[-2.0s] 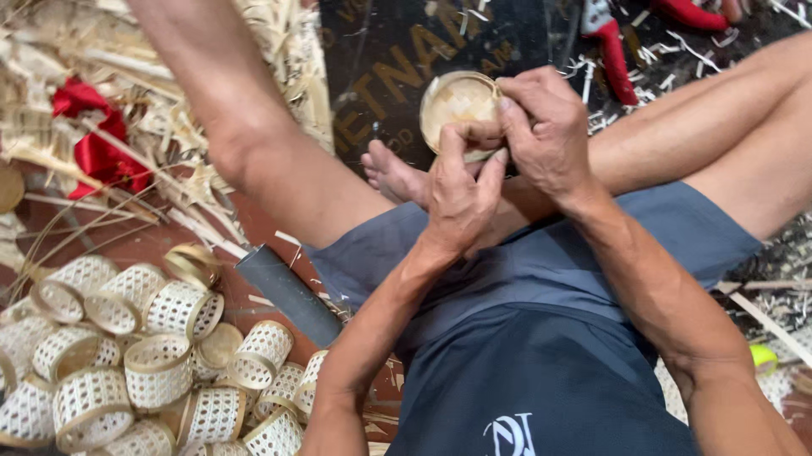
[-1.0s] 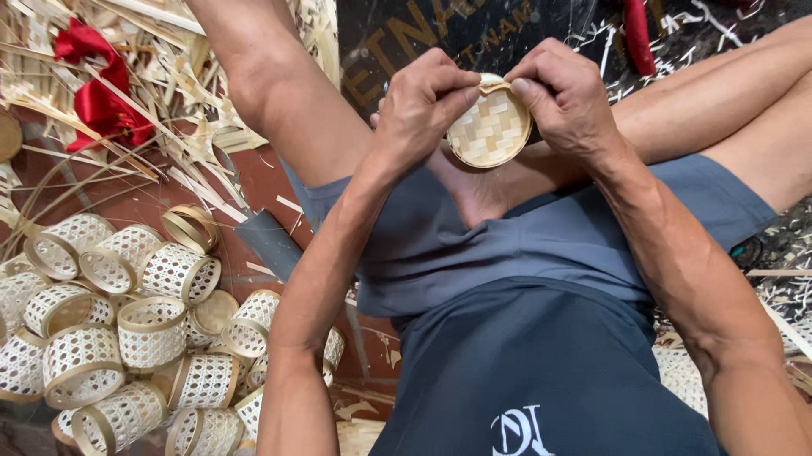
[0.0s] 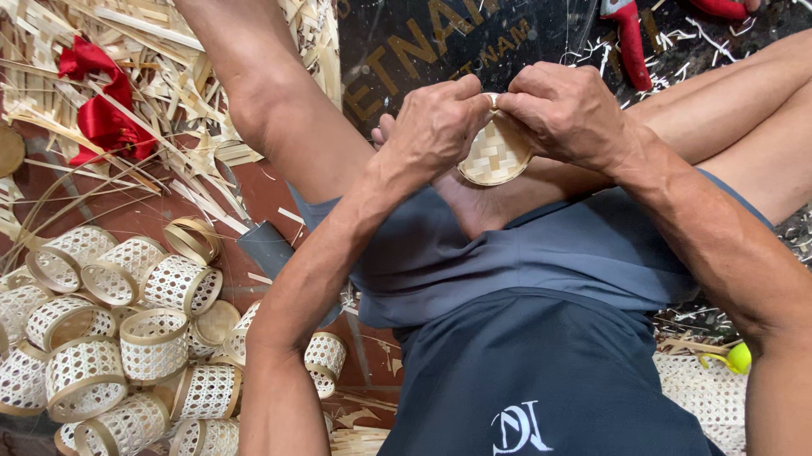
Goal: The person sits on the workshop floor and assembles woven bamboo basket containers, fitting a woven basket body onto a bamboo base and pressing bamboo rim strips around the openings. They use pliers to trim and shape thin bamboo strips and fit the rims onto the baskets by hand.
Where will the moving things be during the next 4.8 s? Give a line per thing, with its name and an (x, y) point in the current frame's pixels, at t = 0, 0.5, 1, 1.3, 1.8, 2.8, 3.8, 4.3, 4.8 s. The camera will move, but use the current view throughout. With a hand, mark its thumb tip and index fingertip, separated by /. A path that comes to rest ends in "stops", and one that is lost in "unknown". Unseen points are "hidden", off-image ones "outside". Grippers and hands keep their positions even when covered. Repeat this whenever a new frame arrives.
woven bamboo basket: (495, 142) (496, 144) (498, 144) (502, 146) (495, 141) (504, 160) (502, 140) (515, 112) (511, 127)
left hand: (485, 111)/(484, 109) (486, 112)/(481, 116) (482, 109)/(475, 115) (487, 114)/(482, 116) (480, 116)/(490, 99) (491, 127)/(482, 132) (466, 149)/(464, 124) (482, 126)/(473, 97) (469, 110)/(474, 95)
right hand: (502, 120)/(500, 101) (506, 120)/(499, 102) (509, 117)/(503, 100) (505, 118)/(501, 99) (509, 118)/(509, 103) (509, 134)/(520, 122) (542, 123)/(541, 113) (551, 88)/(540, 97) (555, 93)/(547, 126)

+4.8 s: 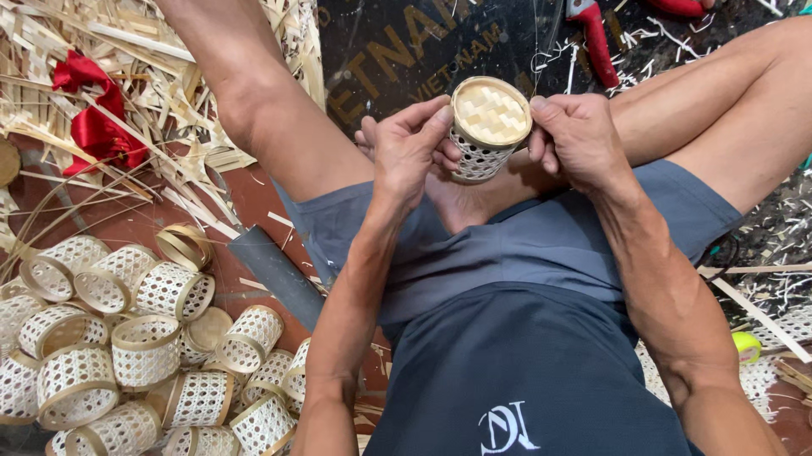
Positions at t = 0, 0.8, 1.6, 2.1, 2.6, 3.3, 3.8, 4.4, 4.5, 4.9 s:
woven bamboo basket: (487, 127) (498, 102) (492, 55) (490, 49) (484, 102) (484, 102) (481, 105) (456, 121) (456, 119) (460, 134)
wide gray plastic pipe: (279, 276) (279, 276) (279, 276) (279, 276) (279, 276) (397, 206) outside (471, 34) stops
left hand: (447, 112)/(453, 98) (466, 121)/(460, 81) (434, 62)/(439, 56) (450, 68)/(449, 42) (376, 139)/(369, 106) (421, 244)/(364, 192) (450, 117)/(437, 81) (434, 89)/(446, 46) (435, 87)/(449, 54) (435, 96)/(452, 65)
right hand: (528, 93)/(523, 125) (535, 83)/(534, 63) (553, 1)/(536, 6) (525, 24)/outside (567, 60)/(566, 42) (543, 192)/(538, 103) (675, 50)/outside (461, 83)/(452, 46) (461, 81)/(453, 59) (455, 97)/(475, 97)

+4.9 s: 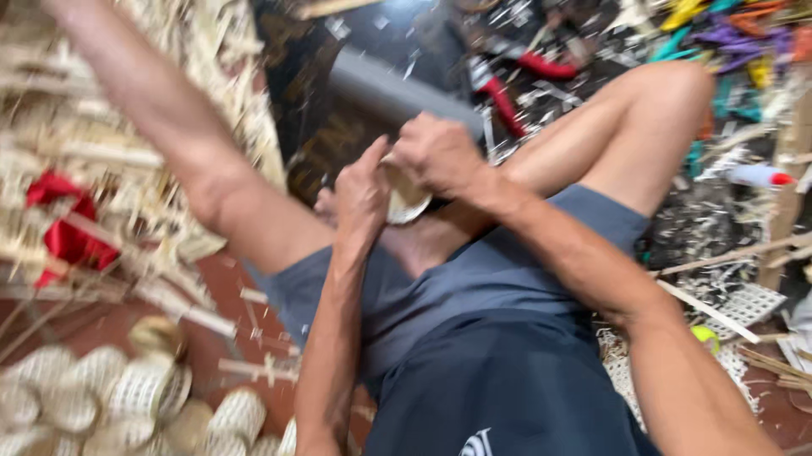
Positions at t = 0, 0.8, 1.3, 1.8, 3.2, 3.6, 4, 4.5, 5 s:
woven bamboo basket: (403, 187) (404, 178) (407, 181) (405, 182) (413, 189) (405, 185) (407, 181) (412, 172) (406, 185)
wide gray plastic pipe: (406, 99) (406, 99) (406, 99) (406, 99) (406, 99) (406, 99) (388, 128) (466, 82) (499, 190)
left hand: (378, 160)/(387, 135) (377, 184)/(353, 161) (391, 202)/(382, 196) (384, 160)/(382, 137) (385, 168)/(383, 136) (387, 167)/(383, 147) (387, 163)/(379, 152) (388, 165)/(386, 150) (393, 167)/(395, 152)
right hand: (393, 159)/(409, 157) (428, 145)/(428, 139) (433, 182)/(442, 173) (405, 156)/(399, 149) (395, 169)/(393, 148) (419, 159)/(420, 156) (382, 105)/(391, 98) (377, 106)/(384, 83) (505, 237)/(518, 181)

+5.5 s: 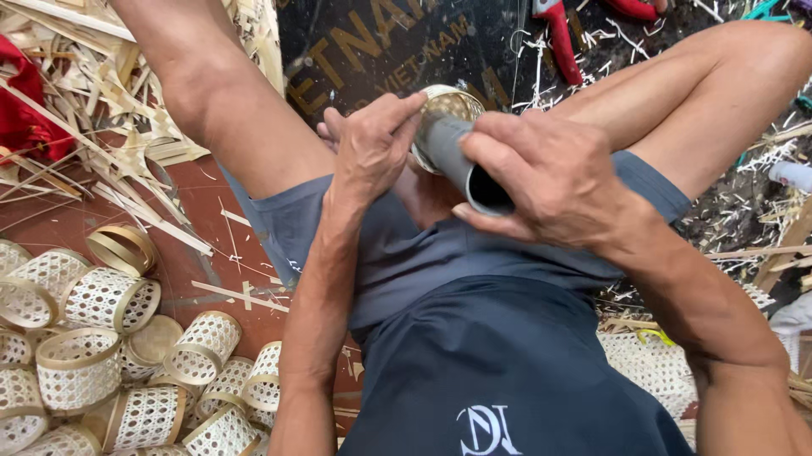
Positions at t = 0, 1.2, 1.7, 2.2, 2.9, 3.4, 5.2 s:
woven bamboo basket: (444, 111) (453, 135) (461, 132) (459, 115) (478, 129) (471, 131) (451, 127)
wide gray plastic pipe: (469, 165) (488, 153) (519, 167) (512, 146) (503, 148) (500, 156) (488, 12)
left hand: (416, 118)/(422, 97) (463, 94)/(471, 81) (478, 101)/(484, 92) (452, 133)/(442, 96) (475, 87)/(480, 78) (463, 87)/(480, 74) (416, 142)/(411, 110)
right hand: (448, 201)/(452, 122) (505, 173)/(510, 117) (483, 186)/(502, 126) (483, 167)/(521, 102) (498, 155)/(542, 101) (491, 152)/(540, 104) (498, 50)/outside

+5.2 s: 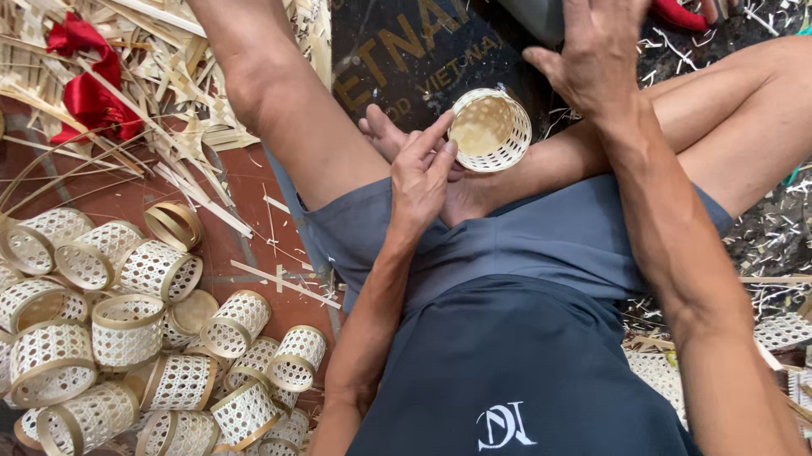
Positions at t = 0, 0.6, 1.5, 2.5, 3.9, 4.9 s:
woven bamboo basket: (488, 130) (487, 134) (475, 145) (471, 111) (477, 132) (478, 113)
wide gray plastic pipe: (535, 18) (478, 46) (478, 46) outside hidden outside
left hand: (452, 144)/(450, 113) (476, 176)/(454, 140) (412, 147)/(433, 134) (443, 126)/(435, 105) (448, 150)/(436, 130) outside
right hand: (542, 56)/outside (508, 166)/(534, 108) (511, 126)/(511, 110) outside (506, 134)/(508, 108) (609, 9)/outside

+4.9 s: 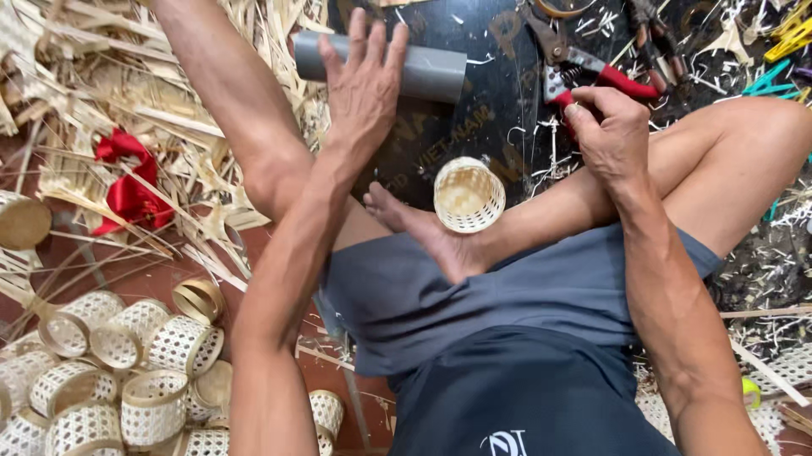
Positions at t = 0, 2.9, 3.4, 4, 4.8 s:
wide gray plastic pipe: (381, 67) (292, 17) stops
narrow gray plastic pipe: (327, 314) (327, 314) (209, 291) (491, 200) (545, 312)
thin bamboo rim strip: hidden hidden (652, 66) (697, 205) (579, 304)
left hand: (387, 67)/(402, 9) (267, 251)/(261, 241) (257, 229)/(237, 227) (460, 215)/(466, 160) (396, 200)/(458, 202)

